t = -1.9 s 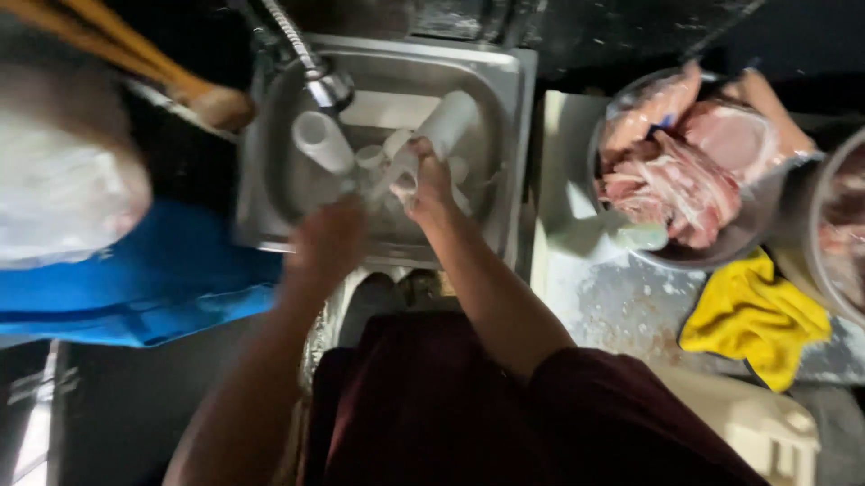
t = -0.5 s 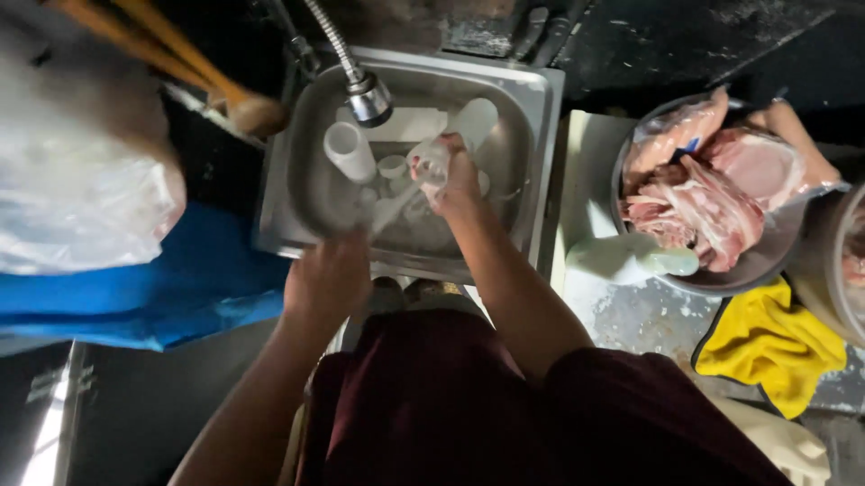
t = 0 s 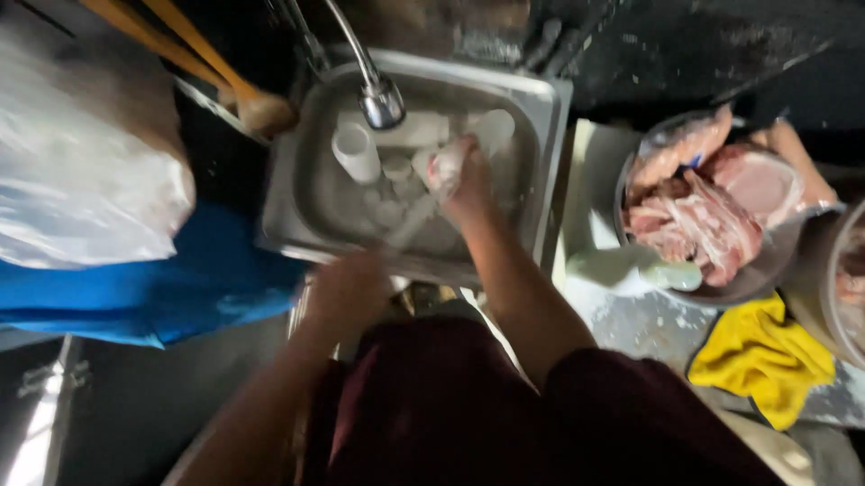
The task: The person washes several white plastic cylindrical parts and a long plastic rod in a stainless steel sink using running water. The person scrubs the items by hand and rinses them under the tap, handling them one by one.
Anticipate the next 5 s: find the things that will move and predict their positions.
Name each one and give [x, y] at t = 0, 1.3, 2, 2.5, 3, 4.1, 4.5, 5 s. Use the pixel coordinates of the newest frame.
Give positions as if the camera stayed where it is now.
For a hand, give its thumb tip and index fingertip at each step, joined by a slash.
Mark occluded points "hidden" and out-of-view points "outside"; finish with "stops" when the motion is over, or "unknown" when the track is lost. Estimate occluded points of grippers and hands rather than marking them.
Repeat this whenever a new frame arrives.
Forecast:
long-handled bottle brush with white sponge head: [412, 223] [412, 222] [443, 220] [437, 209] [441, 221] [416, 207] hidden hidden
translucent white plastic squeeze bottle: [477, 143] [471, 165] [487, 168] [478, 156] [481, 153] [478, 156] [462, 145] [475, 147]
left hand: [382, 279]/[384, 268] [371, 263]/[381, 234] [400, 268]/[403, 249] [421, 227]/[420, 213] [420, 238]/[425, 235] [415, 235]/[414, 235] [440, 225]/[431, 219] [415, 217]/[409, 212]
right hand: [437, 162]/[446, 153] [477, 160]/[484, 186] [484, 164]/[481, 174] [471, 159]/[443, 172] [460, 155]/[449, 175] [448, 161]/[445, 178] [445, 176]/[456, 152] [428, 141]/[418, 155]

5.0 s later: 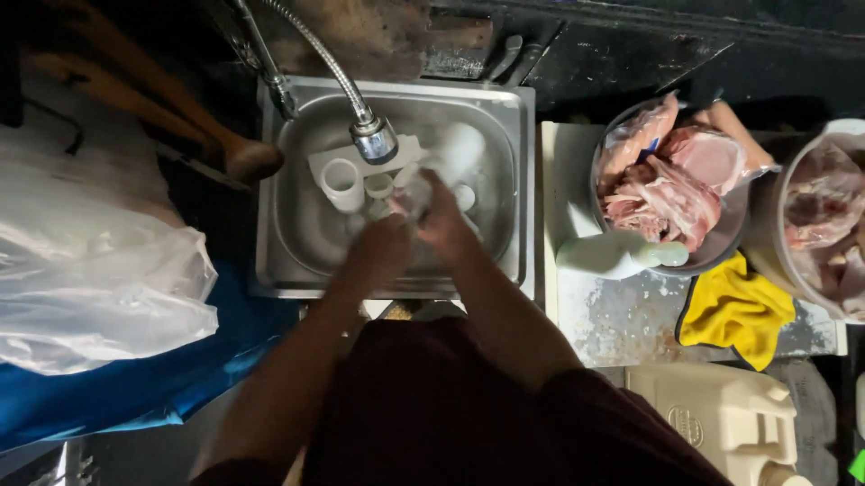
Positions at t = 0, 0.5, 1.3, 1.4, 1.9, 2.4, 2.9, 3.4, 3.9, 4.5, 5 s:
long-handled bottle brush with white sponge head: hidden hidden [389, 212] [389, 214] [391, 229] [392, 247] [409, 245] [377, 259] [311, 281] [286, 284] [282, 288]
translucent white plastic squeeze bottle: [446, 159] [446, 162] [444, 156] [426, 149] [431, 161] [456, 167] [450, 166] [432, 160] [443, 166] [463, 187] [463, 187]
left hand: [399, 236]/[391, 232] [391, 237]/[383, 235] [377, 231]/[377, 219] [390, 215]/[391, 203] [385, 232]/[387, 223] [371, 269]/[362, 287] [391, 285]/[380, 267] [343, 304]/[345, 308] [282, 346]/[280, 349] [254, 378]/[248, 374] [238, 377]/[229, 397]
right hand: [399, 161]/[392, 176] [422, 171]/[409, 189] [412, 172]/[399, 172] [394, 193]/[400, 168] [422, 170]/[403, 186] [431, 162]/[431, 180] [435, 165]/[444, 185] [407, 168]/[448, 179] [447, 198]/[481, 172] [388, 176]/[371, 212] [340, 167]/[331, 178]

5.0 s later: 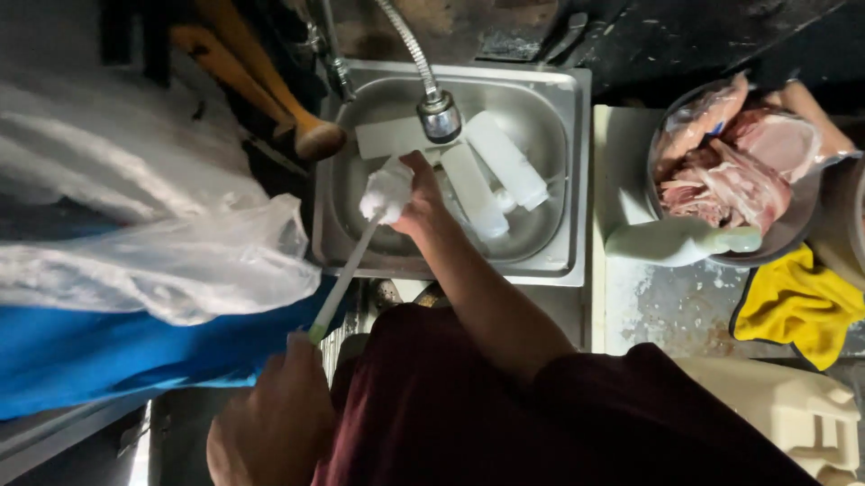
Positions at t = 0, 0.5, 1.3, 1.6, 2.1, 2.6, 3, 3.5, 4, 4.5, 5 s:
long-handled bottle brush with white sponge head: [350, 267] [417, 223] hidden hidden [396, 205] [430, 206] [432, 188] [447, 230] [458, 213] [470, 214] hidden
translucent white plastic squeeze bottle: [399, 175] [483, 138] [449, 136] [430, 148] [454, 145] [489, 143] [479, 124] [500, 142] [497, 150] [505, 163] [503, 169]
left hand: [312, 349]/[303, 367] [390, 288]/[382, 270] [413, 227]/[403, 225] [372, 243]/[365, 246] [389, 219]/[380, 226] [415, 213]/[414, 225] [427, 199]/[425, 190] [430, 274]/[428, 273] [447, 235]/[441, 237] [456, 240]/[447, 246] [455, 238]/[446, 253]
right hand: [398, 155]/[388, 166] [462, 138]/[468, 146] [425, 148]/[453, 152] [397, 160]/[414, 164] [426, 147]/[456, 153] [464, 135]/[482, 145] [455, 141]/[478, 139] [485, 138]/[486, 165] [501, 153]/[509, 178] [513, 165]/[514, 187] [514, 182]/[505, 195]

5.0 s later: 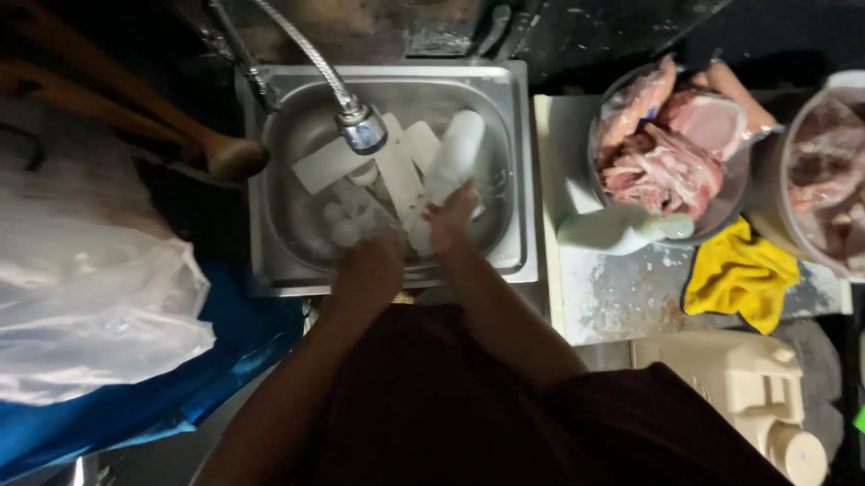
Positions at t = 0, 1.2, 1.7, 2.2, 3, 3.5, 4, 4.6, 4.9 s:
long-handled bottle brush with white sponge head: hidden [425, 243] [422, 234] [424, 223] [408, 228] [397, 231] [378, 272] [330, 261] [322, 251]
translucent white plastic squeeze bottle: [454, 158] [459, 148] [449, 149] [456, 154] [458, 141] [450, 141] [439, 151] [432, 197] [432, 197]
translucent white plastic squeeze bottle: [341, 158] [341, 158] [341, 158] [341, 158] [341, 158] [341, 158] [341, 158] [325, 151] [363, 123]
left hand: [401, 238]/[395, 254] [411, 286]/[397, 297] [399, 277]/[393, 289] [416, 246]/[409, 251] [419, 224]/[413, 222] [370, 272]/[369, 273] [344, 328]/[342, 334] [322, 356]/[315, 354] [307, 371]/[307, 373]
right hand: [464, 172]/[459, 184] [464, 141]/[449, 157] [454, 142]/[454, 156] [433, 150]/[458, 162] [425, 145]/[455, 153] [426, 150]/[467, 139] [429, 172]/[445, 125] [368, 151]/[339, 127] [371, 144]/[379, 126]

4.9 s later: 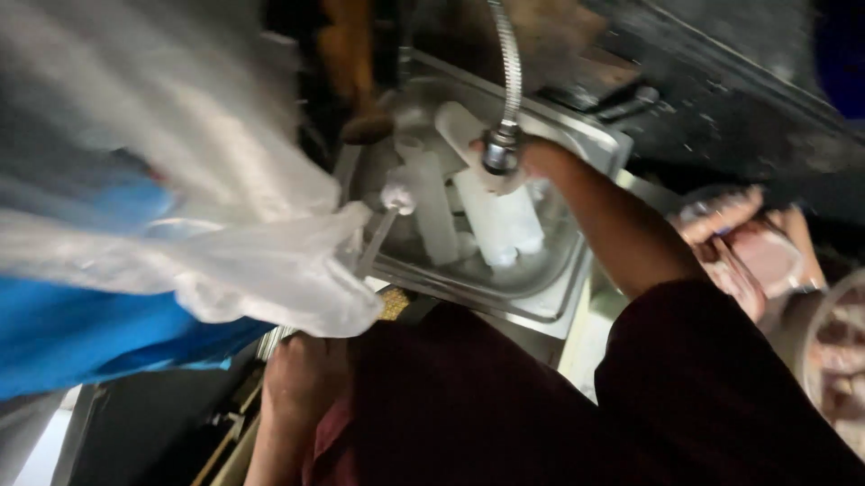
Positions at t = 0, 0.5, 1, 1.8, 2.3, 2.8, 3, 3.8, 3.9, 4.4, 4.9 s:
long-handled bottle brush with white sponge head: [378, 240] [562, 310] [707, 379] [690, 339] [565, 280] [506, 324] [452, 297] [519, 212] [517, 254] stops
translucent white plastic squeeze bottle: [473, 142] [535, 181] [540, 182] [516, 168] [475, 159] [451, 173] [461, 167] [457, 177] [457, 177] [457, 177] [468, 168]
left hand: [327, 352]/[326, 354] [371, 320]/[369, 296] [408, 308]/[396, 308] [457, 225]/[450, 246] [428, 232]/[425, 226] [356, 321]/[349, 329] [322, 321]/[318, 332] [424, 200]/[412, 192] [453, 185]/[418, 179] [440, 255]/[442, 184] [445, 178]/[439, 152]
right hand: [464, 161]/[473, 146] [559, 164]/[530, 181] [531, 172]/[527, 185] [504, 161]/[508, 179] [476, 159]/[490, 177] [442, 165]/[470, 173] [481, 188]/[484, 187] [459, 237]/[459, 233] [464, 240]/[462, 234] [472, 211]/[472, 220] [490, 201]/[492, 194]

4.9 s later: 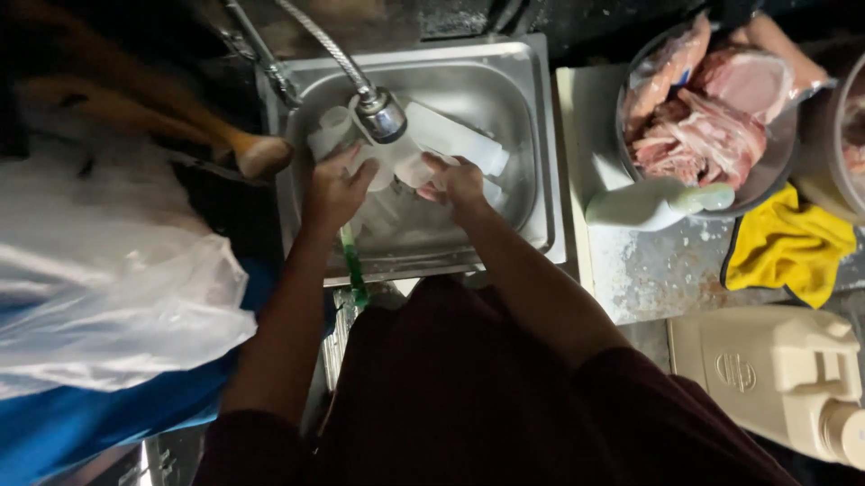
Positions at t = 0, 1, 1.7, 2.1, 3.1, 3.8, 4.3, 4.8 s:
long-handled bottle brush with white sponge head: [346, 236] [346, 236] [346, 236] [346, 236] [448, 205] [419, 215] [411, 209] [437, 201]
translucent white plastic squeeze bottle: [392, 143] [417, 136] [434, 123] [448, 121] stops
small white bottle cap: [426, 175] [454, 195] [452, 199] [477, 180] [453, 157] [432, 173] [434, 154] [447, 136]
left hand: [375, 163]/[361, 142] [440, 139]/[418, 145] [453, 153]/[407, 131] [397, 182]/[367, 170] [404, 252]/[404, 254] [374, 273]/[374, 265] [382, 261]/[380, 260] [403, 247]/[409, 249]
right hand: [439, 163]/[442, 155] [468, 171]/[450, 191] [460, 171]/[444, 184] [493, 162]/[468, 177] [456, 128]/[443, 141] [421, 162]/[419, 157] [436, 131]/[425, 144] [443, 123]/[442, 130]

